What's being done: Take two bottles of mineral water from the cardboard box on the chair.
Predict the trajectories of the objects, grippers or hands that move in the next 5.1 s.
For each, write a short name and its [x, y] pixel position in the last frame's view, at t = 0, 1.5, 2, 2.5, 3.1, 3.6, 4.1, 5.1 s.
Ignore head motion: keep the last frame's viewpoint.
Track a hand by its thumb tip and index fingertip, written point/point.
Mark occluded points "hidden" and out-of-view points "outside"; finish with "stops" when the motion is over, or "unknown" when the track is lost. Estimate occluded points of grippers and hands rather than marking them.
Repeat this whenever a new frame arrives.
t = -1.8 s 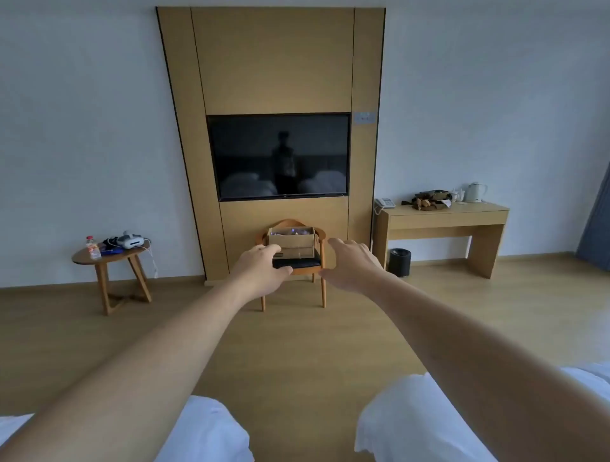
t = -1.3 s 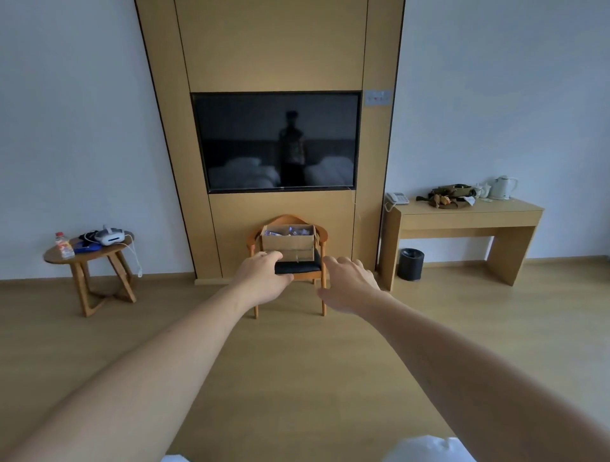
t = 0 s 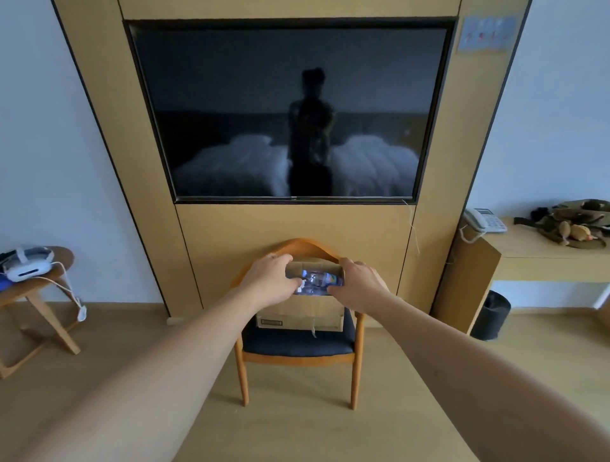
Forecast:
clear water bottle with white cap: hidden hidden [293, 301] [293, 301] [293, 301] [293, 301] [294, 302] [289, 281]
clear water bottle with white cap: hidden [316, 288] [316, 288] [316, 288] [316, 288] [316, 288] [313, 289] [314, 270]
water bottle with blue cap and colorful label: hidden [317, 270] [317, 270] [318, 265] [320, 253] [316, 257] [318, 250] [318, 250]
left hand: [300, 278]/[293, 260] [300, 255]/[295, 256] [297, 272]/[294, 270] [301, 276]/[301, 276] [295, 279]/[296, 277] [295, 287]/[295, 286] [288, 295]/[295, 294] [283, 281]/[284, 276]
right hand: [330, 286]/[336, 270] [315, 262]/[319, 258] [319, 281]/[318, 271] [319, 281]/[318, 272] [320, 274]/[321, 264] [319, 280]/[319, 271] [318, 289]/[313, 283] [309, 272]/[315, 264]

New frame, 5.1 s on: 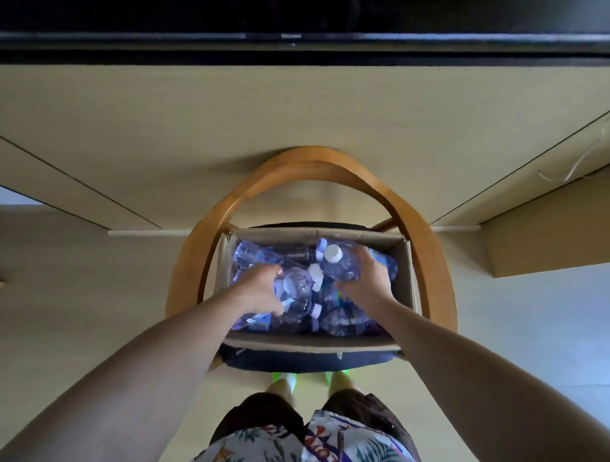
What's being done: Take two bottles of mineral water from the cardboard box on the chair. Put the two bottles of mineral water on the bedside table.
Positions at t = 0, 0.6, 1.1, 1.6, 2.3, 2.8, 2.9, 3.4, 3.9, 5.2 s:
clear water bottle with white cap: [291, 288] [318, 229] [501, 291] outside hidden hidden hidden hidden hidden hidden
clear water bottle with white cap: [344, 265] [366, 247] [569, 383] hidden hidden hidden hidden hidden hidden hidden
left hand: [278, 312]/[278, 273] [340, 226]/[347, 224] outside/[553, 288] unknown
right hand: [336, 284]/[347, 252] [384, 200]/[363, 215] [578, 328]/[592, 323] unknown

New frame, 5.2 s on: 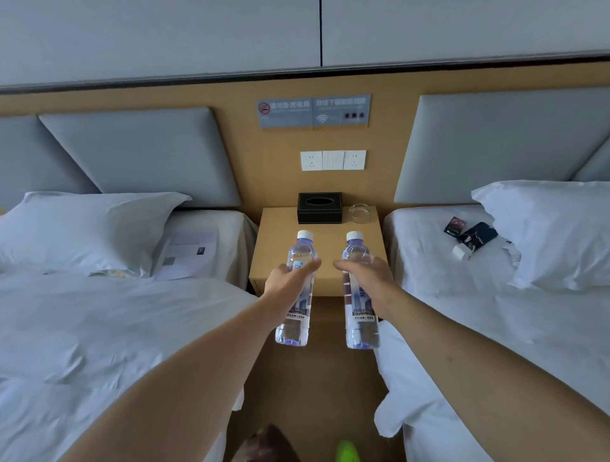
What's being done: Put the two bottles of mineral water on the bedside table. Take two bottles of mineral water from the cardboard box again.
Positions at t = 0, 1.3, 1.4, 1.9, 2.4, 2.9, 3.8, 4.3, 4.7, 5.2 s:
clear water bottle with white cap: [297, 290] [286, 199] [290, 201] [299, 212] [301, 211] [303, 212] [303, 212] [303, 212] hidden hidden
clear water bottle with white cap: [359, 291] [321, 200] [320, 200] [319, 211] [315, 210] [315, 211] [315, 211] [315, 211] hidden hidden
left hand: [320, 258]/[304, 272] [290, 195]/[284, 187] [292, 198]/[288, 189] [298, 211]/[297, 203] [298, 209]/[299, 201] [295, 198]/[292, 188] [335, 169]/[337, 152] [566, 301]/[590, 260] outside unknown
right hand: [333, 258]/[348, 260] [310, 191]/[316, 192] [311, 194]/[318, 192] [312, 208]/[317, 202] [308, 208]/[314, 198] [315, 204]/[319, 193] [348, 183]/[358, 172] [560, 323]/outside unknown

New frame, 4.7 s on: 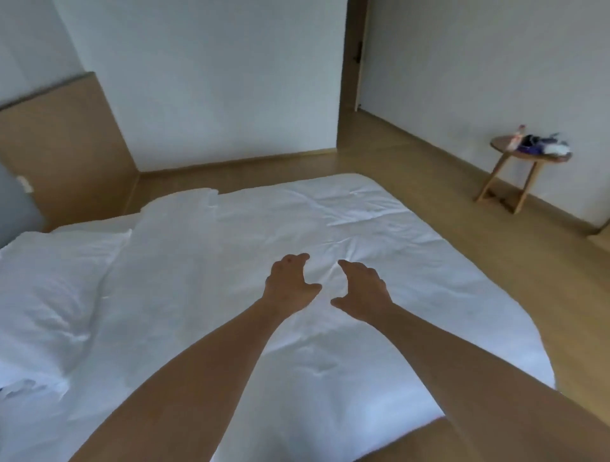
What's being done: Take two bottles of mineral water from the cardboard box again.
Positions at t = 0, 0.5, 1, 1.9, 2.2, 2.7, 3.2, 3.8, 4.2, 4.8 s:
left hand: [318, 284]/[305, 253] [518, 267]/[516, 242] outside outside outside outside outside outside outside outside
right hand: [331, 298]/[341, 259] [521, 284]/[552, 263] outside outside outside outside outside outside outside outside

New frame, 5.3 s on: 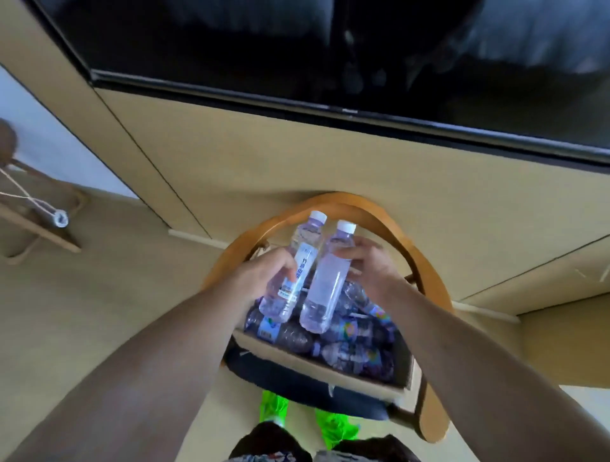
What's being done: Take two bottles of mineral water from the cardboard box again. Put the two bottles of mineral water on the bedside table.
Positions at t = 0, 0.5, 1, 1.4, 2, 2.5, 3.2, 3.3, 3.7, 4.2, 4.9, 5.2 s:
clear water bottle with white cap: [294, 268] [119, 333] hidden hidden hidden hidden hidden hidden hidden hidden hidden hidden
clear water bottle with white cap: [327, 279] [202, 325] outside hidden hidden hidden hidden hidden hidden hidden hidden hidden
left hand: [295, 277]/[293, 276] [146, 295]/[147, 310] unknown
right hand: [332, 256]/[337, 243] [138, 297]/[148, 305] unknown

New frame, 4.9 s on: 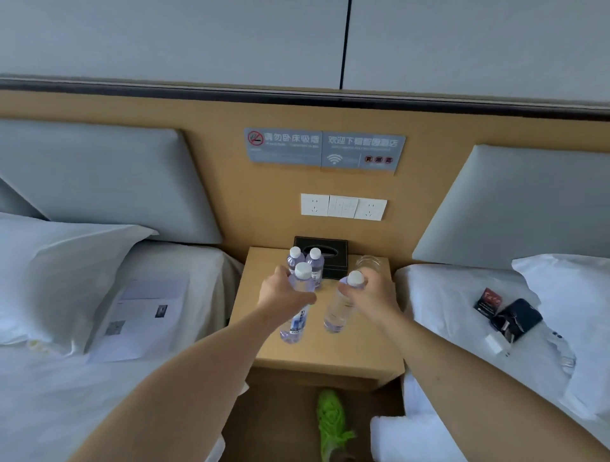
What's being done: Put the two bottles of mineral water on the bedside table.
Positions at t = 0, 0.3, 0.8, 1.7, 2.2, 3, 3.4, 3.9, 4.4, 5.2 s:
clear water bottle with white cap: [297, 304] [299, 280] [295, 279] [300, 279] [297, 280] [297, 280] [297, 280] [296, 279] [305, 274] [303, 274]
clear water bottle with white cap: [343, 302] [343, 274] [330, 261] [328, 255] [330, 260] [335, 261] stops
left hand: [317, 298]/[295, 279] [307, 287]/[294, 270] [299, 291]/[293, 272] [304, 290]/[291, 274] [287, 264]/[285, 249] [304, 259]/[302, 250] [309, 259]/[300, 242] [295, 262]/[291, 271] [286, 262]/[285, 269] [275, 267]/[271, 271]
right hand: [337, 286]/[345, 284] [332, 263]/[350, 263] [333, 258]/[340, 266] [325, 243]/[340, 257] [328, 263]/[334, 252] [330, 264]/[337, 253] [331, 265]/[342, 251] [314, 282]/[318, 278] [304, 271]/[307, 273] [302, 272]/[300, 270]

